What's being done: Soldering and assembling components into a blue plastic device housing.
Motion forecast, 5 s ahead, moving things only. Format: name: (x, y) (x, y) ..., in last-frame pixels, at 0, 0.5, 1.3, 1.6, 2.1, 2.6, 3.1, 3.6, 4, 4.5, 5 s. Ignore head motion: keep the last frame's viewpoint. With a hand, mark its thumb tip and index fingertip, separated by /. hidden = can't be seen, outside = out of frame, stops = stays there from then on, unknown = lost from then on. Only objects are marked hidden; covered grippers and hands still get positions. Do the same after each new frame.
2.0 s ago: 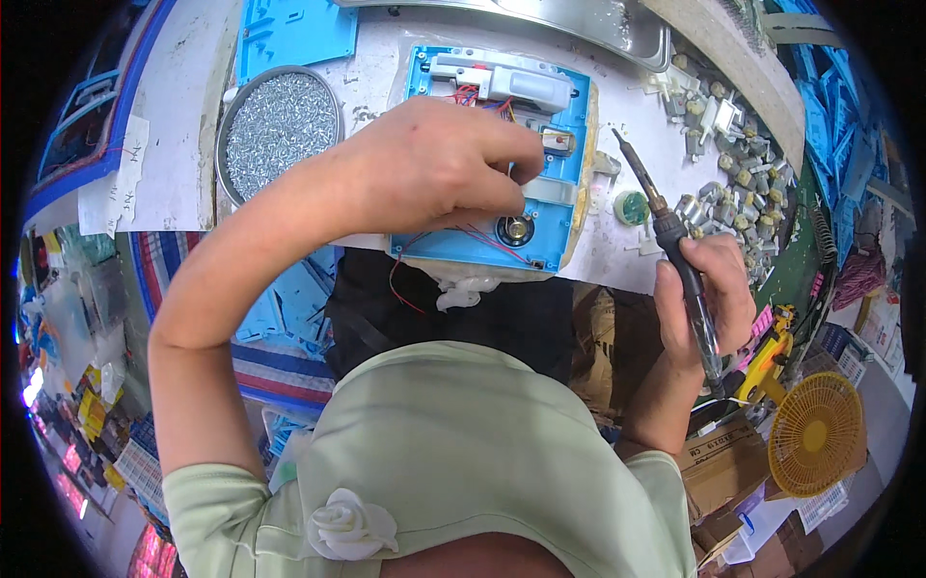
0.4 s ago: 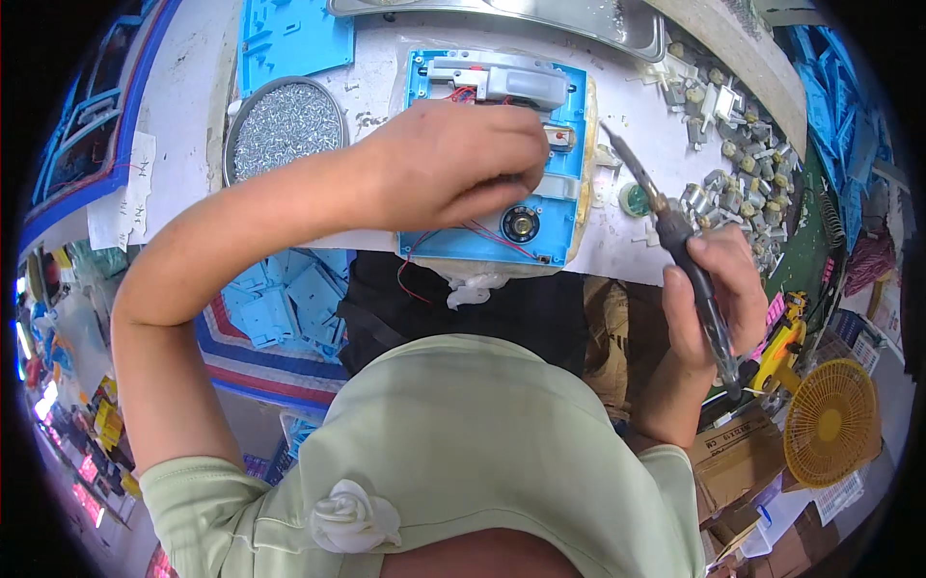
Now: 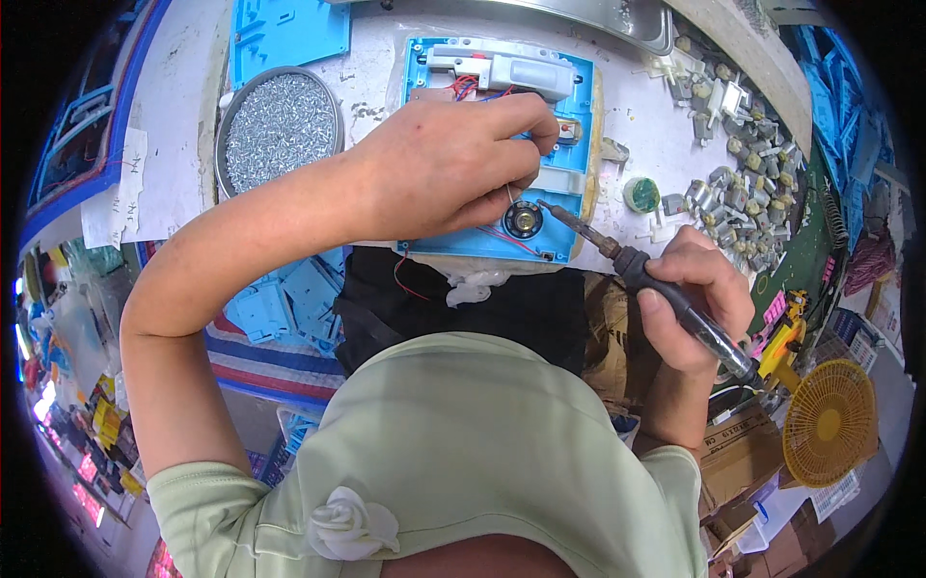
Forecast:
soldering iron: (651, 283) (640, 278) (666, 272) (672, 268) (644, 285) (649, 287) (662, 283) (674, 286) (835, 367) hidden hidden
left hand: (497, 187)/(505, 176) (497, 192)/(510, 177) (501, 197)/(517, 188) (504, 198)/(515, 189) (501, 199)/(506, 191) (502, 196)/(509, 186) (501, 199)/(506, 188) (471, 207)/(494, 190) (460, 198)/(493, 182) (390, 182)/(416, 161) (507, 170)/(538, 141)
right hand: (636, 290)/(656, 261) (621, 286)/(640, 257) (655, 284)/(675, 255) (664, 285)/(685, 252) (628, 295)/(648, 267) (631, 293)/(653, 261) (650, 295)/(672, 263) (664, 299)/(687, 269) (841, 367)/(843, 365) (782, 248)/(784, 217) (575, 133)/(601, 137)

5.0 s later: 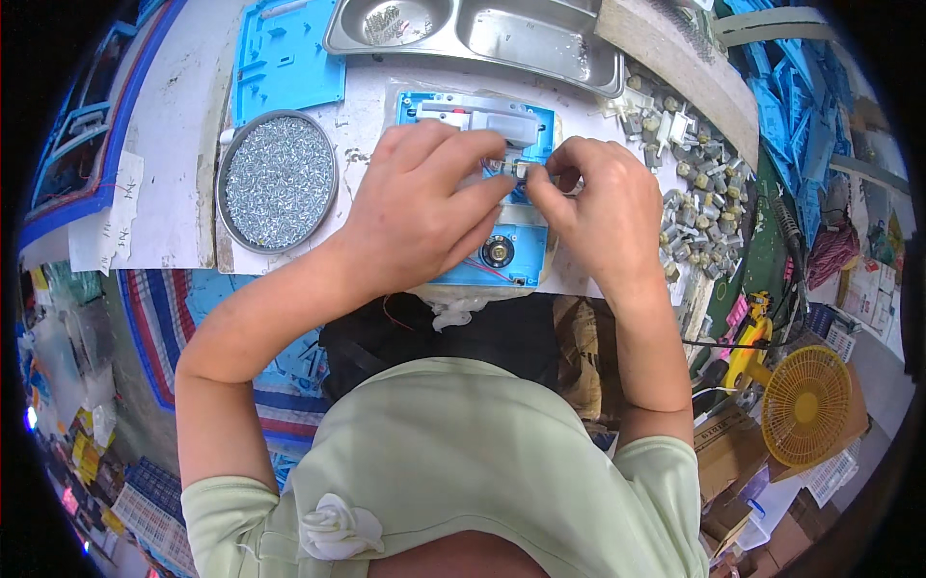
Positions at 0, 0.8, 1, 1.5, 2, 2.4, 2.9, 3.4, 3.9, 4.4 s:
blue plastic housing cover: hidden hidden hidden hidden hidden (768, 125) (856, 189) (650, 144) (503, 180) (481, 183)
left hand: (482, 209)/(509, 183) (487, 183)/(506, 159) (481, 180)/(499, 159) (487, 177)/(503, 155) (494, 158)/(511, 126) (495, 162)/(515, 132) (506, 151)/(529, 116) (385, 165)/(402, 128) (467, 210)/(452, 115) (430, 225)/(399, 153)
right hand: (539, 174)/(562, 175) (552, 176)/(569, 188) (550, 176)/(564, 192) (538, 182)/(554, 169) (529, 175)/(545, 165) (800, 122)/(811, 129) (857, 160)/(862, 160) (732, 265)/(737, 197) (544, 257)/(571, 205) (533, 238)/(543, 181)

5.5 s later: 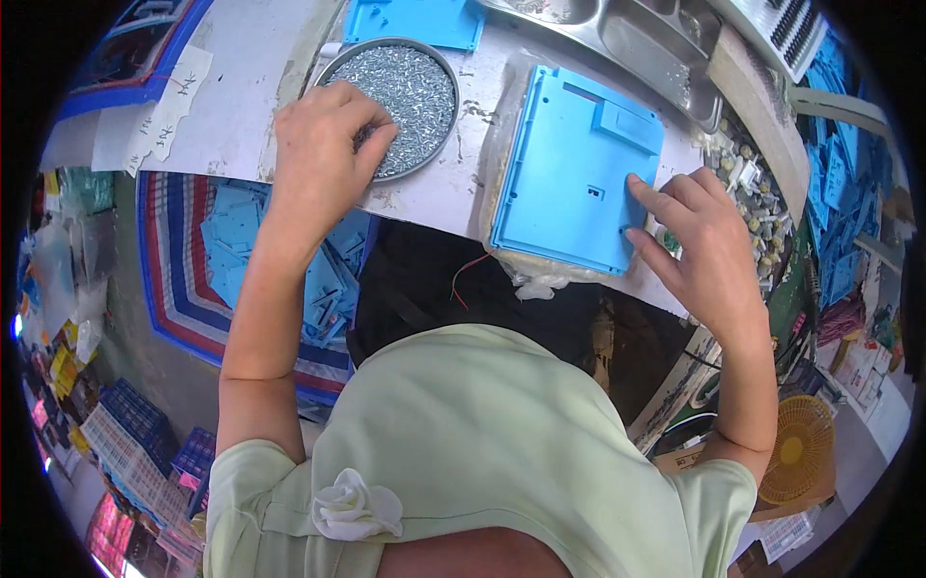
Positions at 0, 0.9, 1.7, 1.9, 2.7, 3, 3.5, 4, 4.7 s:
left hand: (388, 130)/(378, 126) (492, 265)/(476, 251) (398, 185)/(378, 194) (365, 149)/(354, 146) (390, 131)/(375, 136) (421, 128)/(411, 135) (438, 132)/(423, 137) (420, 128)/(406, 133) (482, 156)/(467, 161)
right hand: (646, 233)/(641, 186) (535, 242)/(516, 199) (540, 225)/(529, 174) (448, 106)/(445, 88) (400, 60)/(412, 53) (663, 70)/(658, 68) (649, 122)/(648, 114) (646, 126)/(650, 120) (661, 145)/(661, 122)

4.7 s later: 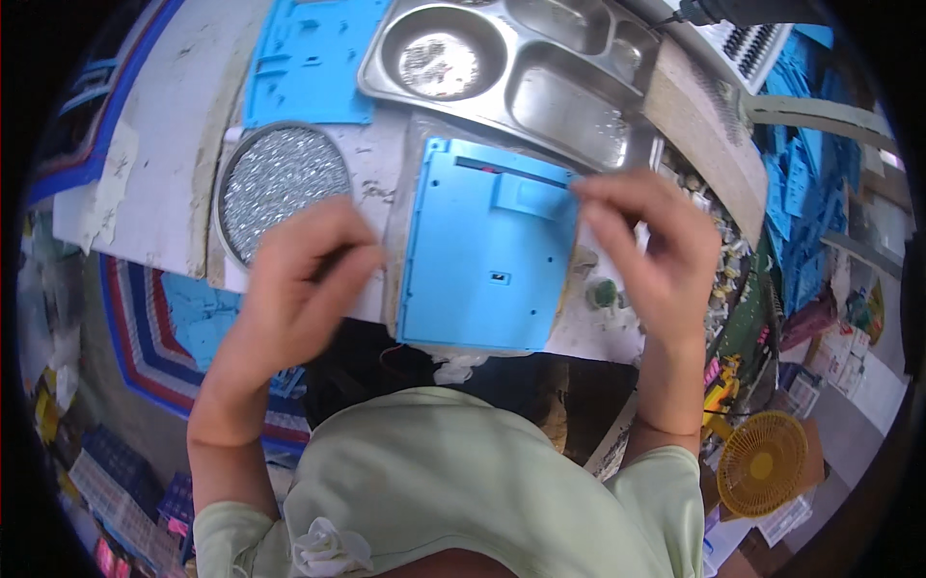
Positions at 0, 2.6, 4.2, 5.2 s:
left hand: (375, 254)/(362, 262) (301, 197)/(288, 194) (525, 263)/(514, 308) (406, 302)/(408, 305)

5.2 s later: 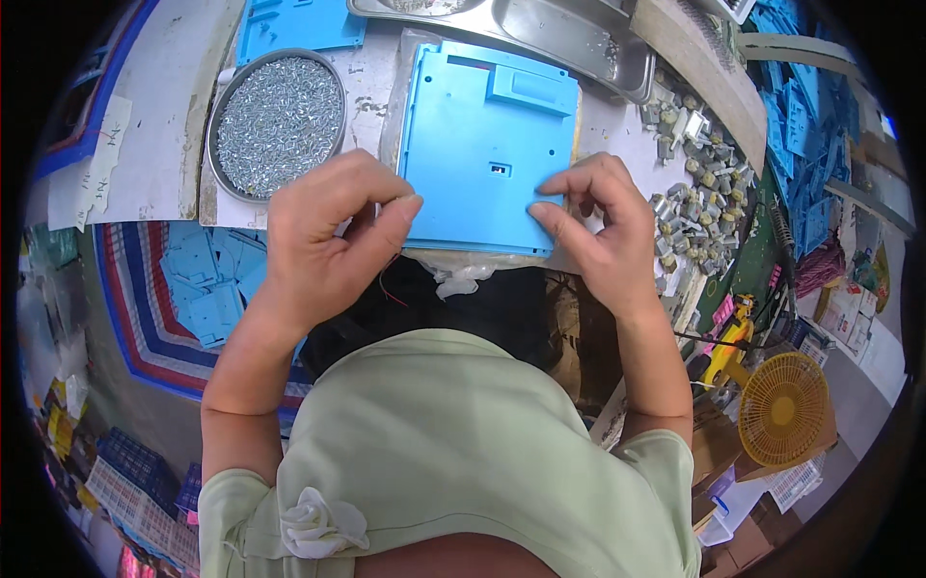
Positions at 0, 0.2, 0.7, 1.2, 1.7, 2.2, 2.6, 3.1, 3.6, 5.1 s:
gray electric screwdriver: hidden hidden hidden (752, 40) (791, 69) (829, 131) (827, 125) (800, 148) (806, 141) (818, 183)
left hand: (401, 203)/(402, 204) (405, 223)/(411, 224) (308, 159)/(312, 149) (434, 149)/(445, 128) (497, 114)/(510, 98) (531, 152)/(543, 133) (556, 185)/(579, 158) (557, 197)/(574, 165) (533, 162)/(559, 134) (579, 60)/(573, 55)
right hand: (542, 211)/(553, 194) (681, 110)/(692, 89) unknown

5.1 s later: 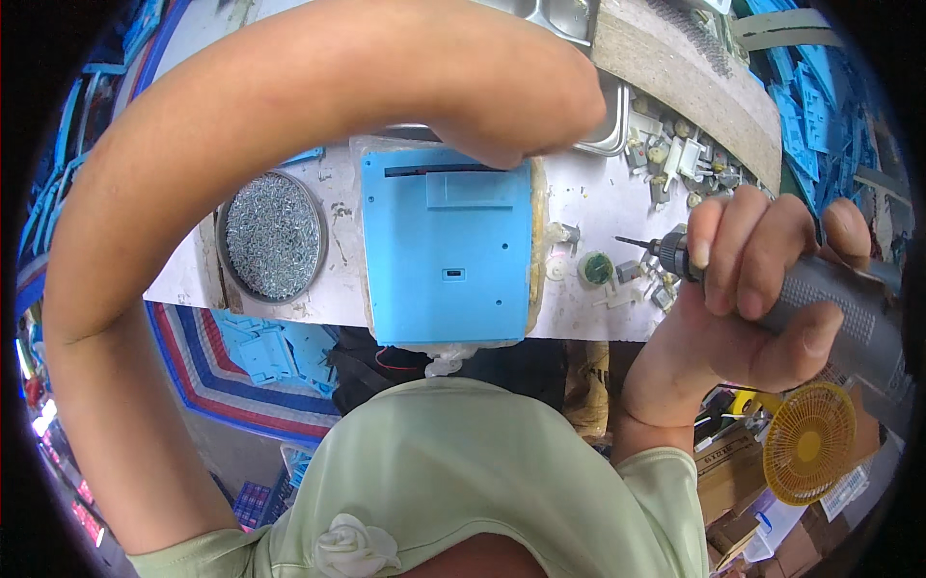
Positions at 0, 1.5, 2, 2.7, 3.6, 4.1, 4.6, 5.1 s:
gray electric screwdriver: (789, 296) (668, 520) (685, 449) (611, 481) (675, 338) (627, 469) (658, 441) (609, 442)
left hand: (516, 140)/(513, 131) (448, 322)/(461, 311) (337, 257)/(323, 279) (433, 296)/(443, 284) (445, 268)/(455, 252) (447, 279)/(460, 263) (451, 285)/(465, 270) (452, 285)/(468, 267)
right hand: (823, 377)/(851, 211) outside (708, 491)/(748, 387) (543, 475)/(579, 405) (519, 325)/(554, 284) (513, 423)/(560, 391) (526, 371)/(582, 348) (592, 491)/(642, 384)

